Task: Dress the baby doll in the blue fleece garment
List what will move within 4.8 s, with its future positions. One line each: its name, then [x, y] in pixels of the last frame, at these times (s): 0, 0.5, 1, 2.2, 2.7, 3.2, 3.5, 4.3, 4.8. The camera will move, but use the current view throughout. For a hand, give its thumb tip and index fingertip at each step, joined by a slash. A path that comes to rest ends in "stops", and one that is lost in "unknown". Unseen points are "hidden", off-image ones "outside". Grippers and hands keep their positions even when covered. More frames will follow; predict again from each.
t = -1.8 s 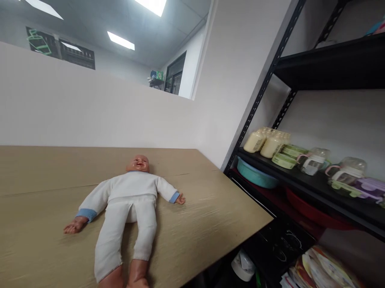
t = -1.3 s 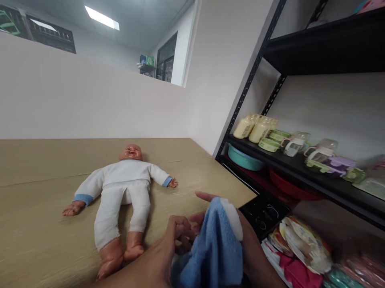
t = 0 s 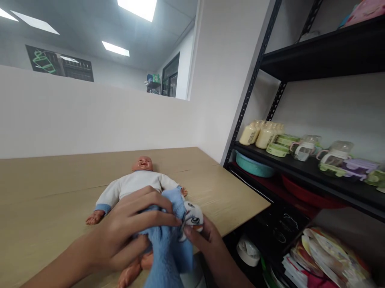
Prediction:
blue fleece overalls: [168, 244] [169, 257] [161, 255] [178, 251] [166, 258] [166, 254] [169, 258] outside outside
left hand: [156, 231]/[183, 229] [162, 227]/[174, 194] [167, 242]/[169, 222] [171, 229]/[175, 227] [154, 269]/[154, 248] [156, 246]/[160, 233] [150, 275]/[155, 257] unknown
right hand: [184, 230]/[178, 215] [185, 252]/[181, 225] [183, 248]/[189, 231] [185, 243]/[180, 225] [182, 250]/[180, 231] unknown

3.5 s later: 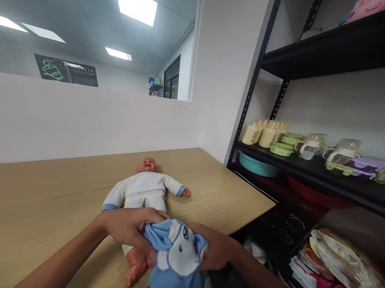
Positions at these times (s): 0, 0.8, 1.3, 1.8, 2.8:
blue fleece overalls: [174, 254] outside [136, 285] [145, 257] [142, 233]
right hand: outside/[171, 263] outside/[137, 265] [147, 281]/[140, 241] [149, 240]/[142, 216] [148, 223]/[141, 216]

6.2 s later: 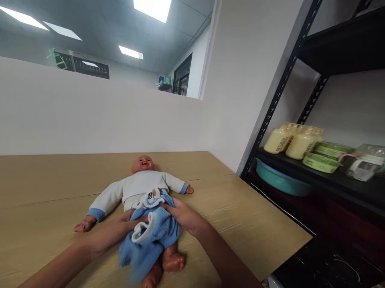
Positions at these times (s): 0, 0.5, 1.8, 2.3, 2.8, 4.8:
blue fleece overalls: [149, 234] [148, 236] [160, 252] [164, 250] [159, 250] [155, 236]
right hand: [156, 203]/[151, 202] [151, 234]/[149, 222] [165, 264]/[182, 235] [163, 268]/[185, 241] [165, 258]/[172, 226] [174, 204]/[167, 202]

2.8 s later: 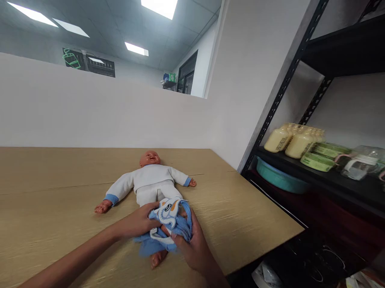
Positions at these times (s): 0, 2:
blue fleece overalls: [167, 228] [163, 217]
left hand: [163, 225]/[171, 212] [169, 206]/[167, 209]
right hand: [172, 234]/[177, 211] [180, 192]/[173, 191]

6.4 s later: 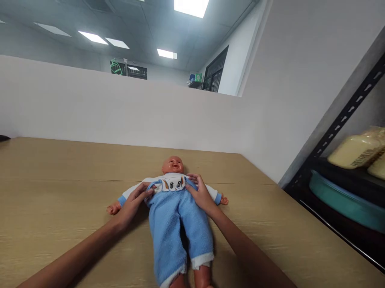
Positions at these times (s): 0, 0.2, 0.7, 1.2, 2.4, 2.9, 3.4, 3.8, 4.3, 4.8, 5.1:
blue fleece overalls: [177, 220] [178, 222] [176, 225] [178, 227] [174, 226] [173, 226] [170, 226] [175, 224] [176, 218] [180, 213] [179, 214]
baby doll: [174, 196] [174, 196] [175, 199] [175, 198] [172, 199] [169, 197] [166, 198] [171, 198] [173, 194] [178, 193] [178, 194]
left hand: [157, 190]/[154, 188] [157, 194]/[156, 195] [153, 211]/[155, 214] [152, 212]/[155, 210] [148, 182]/[146, 185] unknown
right hand: [185, 185]/[188, 176] [178, 177]/[178, 166] [140, 192]/[135, 189] [170, 186]/[156, 176] [153, 188]/[154, 193] [154, 186]/[156, 179] [156, 181]/[156, 175] [164, 178]/[166, 178] [174, 184]/[179, 184] [201, 193]/[200, 193] [214, 203]/[212, 189]

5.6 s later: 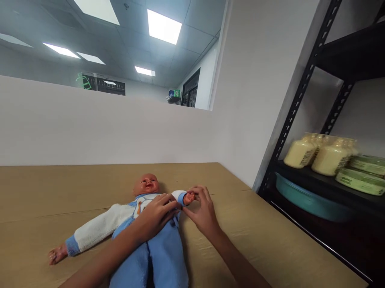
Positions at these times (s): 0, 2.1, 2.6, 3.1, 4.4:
blue fleece overalls: [152, 248] [149, 241] [146, 246] [143, 248] [142, 247]
left hand: [177, 211]/[180, 212] [166, 195]/[164, 194] [169, 197]/[168, 197] [161, 196]/[161, 196] [155, 191]/[154, 193]

